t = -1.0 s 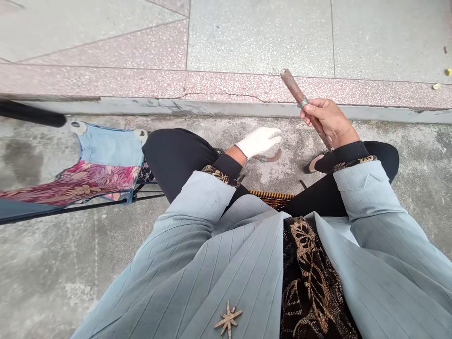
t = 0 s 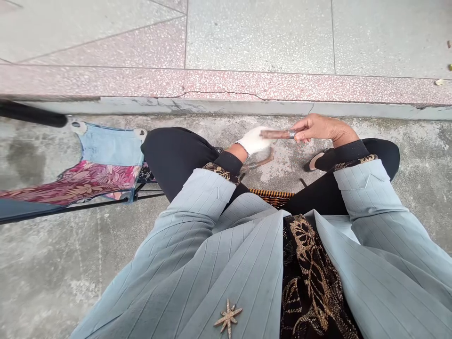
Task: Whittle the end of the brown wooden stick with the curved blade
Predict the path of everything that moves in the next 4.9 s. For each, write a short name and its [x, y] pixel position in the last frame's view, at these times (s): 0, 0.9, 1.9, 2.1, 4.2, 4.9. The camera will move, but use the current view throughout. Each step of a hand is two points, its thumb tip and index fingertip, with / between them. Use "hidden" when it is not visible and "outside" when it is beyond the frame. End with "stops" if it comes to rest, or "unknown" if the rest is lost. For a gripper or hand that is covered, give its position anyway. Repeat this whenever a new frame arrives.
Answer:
straight reddish-brown stick with wire band: [295, 135] [305, 109] [297, 116] [292, 124] [300, 115] [291, 155]
left hand: [276, 139]/[278, 141] [283, 141]/[281, 146] [282, 142]/[281, 147] [285, 151]/[282, 156] unknown
right hand: [292, 141]/[294, 143] [298, 103]/[304, 115] [287, 114]/[290, 121] [287, 126]/[288, 129] [291, 125]/[298, 129] [293, 158]/[290, 159]

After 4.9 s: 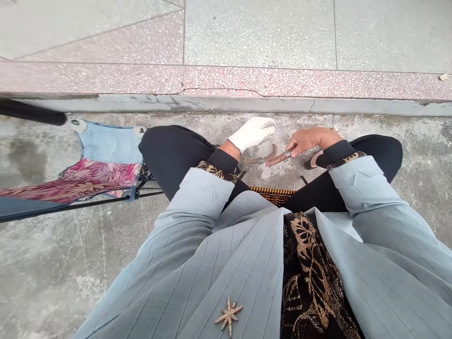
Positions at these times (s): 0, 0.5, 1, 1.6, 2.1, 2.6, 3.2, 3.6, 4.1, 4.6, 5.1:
straight reddish-brown stick with wire band: [291, 153] [294, 119] [304, 105] [297, 142] [316, 128] [294, 146] [296, 121] [292, 149] [296, 121] [290, 123] [313, 132]
curved light-brown wooden piece: [265, 156] [268, 157] [270, 149] [264, 156] [263, 153] [262, 150] [259, 152] [257, 154] [252, 167] [258, 165] [259, 163]
left hand: [273, 129]/[273, 134] [287, 147]/[283, 152] [285, 137]/[285, 143] [271, 122]/[272, 127] [285, 142]/[283, 146] [276, 130]/[277, 134] [288, 148]/[284, 153] [277, 132]/[276, 136] [286, 149]/[284, 153] [277, 130]/[276, 135] [282, 144]/[279, 148]
right hand: [294, 155]/[291, 156] [290, 124]/[294, 127] [296, 107]/[300, 113] [296, 148]/[294, 147] [300, 132]/[302, 134] [295, 154]/[298, 155] [293, 124]/[296, 126] [294, 155]/[293, 155] [293, 124]/[297, 128] [286, 131]/[291, 134] [293, 137]/[297, 139]

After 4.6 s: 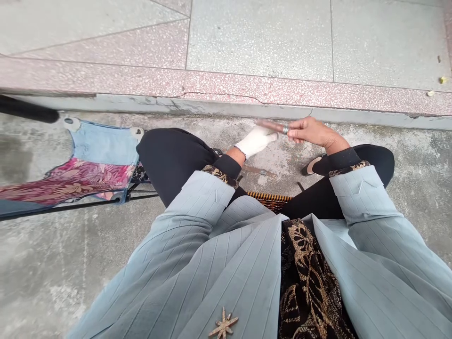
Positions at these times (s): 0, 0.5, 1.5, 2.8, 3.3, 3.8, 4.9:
straight reddish-brown stick with wire band: [289, 131] [310, 140] [308, 142] [289, 161] [295, 122] [296, 129] [290, 131]
curved light-brown wooden piece: [256, 170] [257, 169] [258, 166] [259, 159] [260, 166] [265, 162] [258, 168]
left hand: [276, 136]/[275, 142] [280, 151]/[277, 154] [280, 150]/[279, 154] [274, 137]/[276, 137] [282, 152]/[281, 157] [276, 135]/[277, 140] [281, 153]/[277, 158]
right hand: [284, 139]/[290, 142] [291, 144]/[295, 146] [289, 148]/[292, 150] [292, 165]/[290, 167] [293, 126]/[293, 129] [290, 134]/[288, 136] [286, 130]/[288, 133]

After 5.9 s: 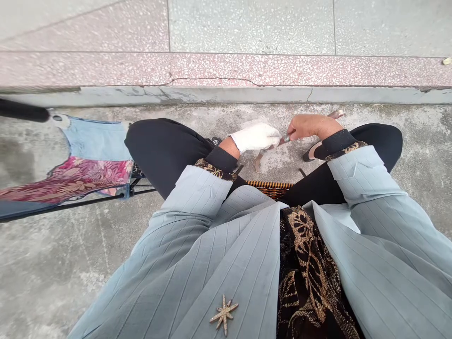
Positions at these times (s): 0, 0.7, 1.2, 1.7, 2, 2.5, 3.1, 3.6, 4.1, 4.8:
straight reddish-brown stick with wire band: [304, 131] [299, 117] [294, 103] [292, 95] [288, 102] [290, 93] [288, 91] [297, 71] [299, 69] [289, 108]
curved light-brown wooden piece: [261, 153] [267, 158] [260, 153] [266, 150] [266, 150] [259, 148] [267, 131] [262, 142] [263, 142] [262, 137]
left hand: [276, 140]/[272, 145] [282, 135]/[280, 143] [275, 120]/[275, 128] [275, 122]/[276, 128] [272, 126]/[274, 131] [279, 126]/[279, 132] [274, 119]/[276, 123] [270, 111]/[272, 118] [276, 119]/[279, 121] [273, 122]/[275, 126]

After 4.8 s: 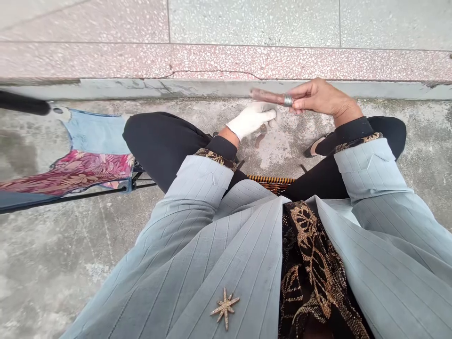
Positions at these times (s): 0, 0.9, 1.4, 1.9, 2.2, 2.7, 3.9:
straight reddish-brown stick with wire band: [292, 102] [302, 99] [310, 67] [357, 27] [337, 47] [292, 104] [293, 87]
curved light-brown wooden piece: [264, 132] [288, 137] [277, 129] [282, 114] [274, 105] [266, 96] hidden
left hand: [276, 116]/[277, 120] [281, 135]/[290, 117] [285, 130]/[283, 123] [289, 125]/[286, 110] [283, 115]/[278, 95] [276, 107]/[277, 90] unknown
right hand: [288, 107]/[282, 104] [306, 105]/[296, 109] [318, 76]/[305, 75] [355, 42]/[314, 31] [337, 52]/[313, 45] [299, 108]/[281, 109] [277, 87]/[280, 85]

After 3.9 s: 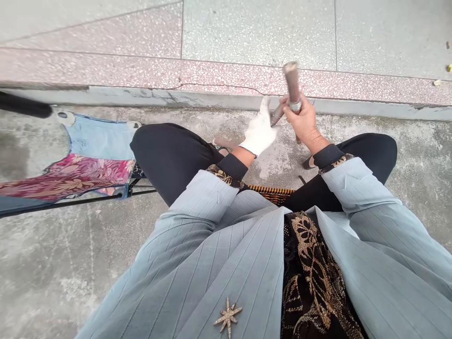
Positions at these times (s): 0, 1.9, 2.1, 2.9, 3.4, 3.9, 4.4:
straight reddish-brown stick with wire band: [295, 105] [304, 109] [308, 107] [304, 107] [308, 109] [309, 109] [312, 105]
curved light-brown wooden piece: hidden [277, 130] [276, 120] [272, 110] [278, 115] stops
right hand: [280, 105]/[282, 103] [285, 98]/[293, 112] [287, 99]/[291, 108] [286, 107]/[291, 110] [293, 104]/[300, 103] [291, 111]/[293, 108] [296, 111]/[298, 109]

